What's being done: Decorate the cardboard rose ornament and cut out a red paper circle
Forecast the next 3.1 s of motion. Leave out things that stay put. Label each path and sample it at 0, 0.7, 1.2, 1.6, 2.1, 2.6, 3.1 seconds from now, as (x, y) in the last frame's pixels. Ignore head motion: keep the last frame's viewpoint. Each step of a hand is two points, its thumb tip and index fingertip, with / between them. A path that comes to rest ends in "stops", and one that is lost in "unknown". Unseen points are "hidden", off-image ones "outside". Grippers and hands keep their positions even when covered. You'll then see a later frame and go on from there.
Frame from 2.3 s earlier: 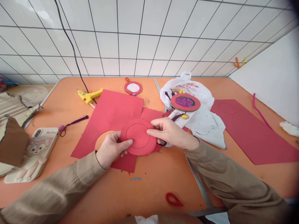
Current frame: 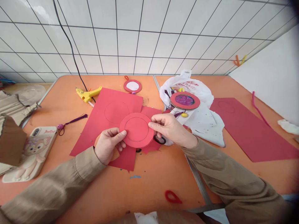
red paper circles: (137, 130) (137, 132) (137, 135) (138, 137) (120, 137) (118, 140) (114, 141)
red pipe cleaner loop: (173, 197) (173, 197) (173, 197) (173, 197) (173, 197) (164, 193) (147, 145)
left hand: (130, 131)/(123, 140) (137, 140)/(130, 146) (135, 139)/(134, 145) (134, 139)/(132, 144) (120, 140)/(114, 135) (119, 141)/(113, 133) (114, 135)/(111, 132)
right hand: (147, 124)/(161, 129) (147, 124)/(152, 127) (149, 128)/(159, 131) (145, 130)/(159, 132) (156, 151)/(155, 151) (166, 181)/(169, 187) (146, 142)/(140, 140)

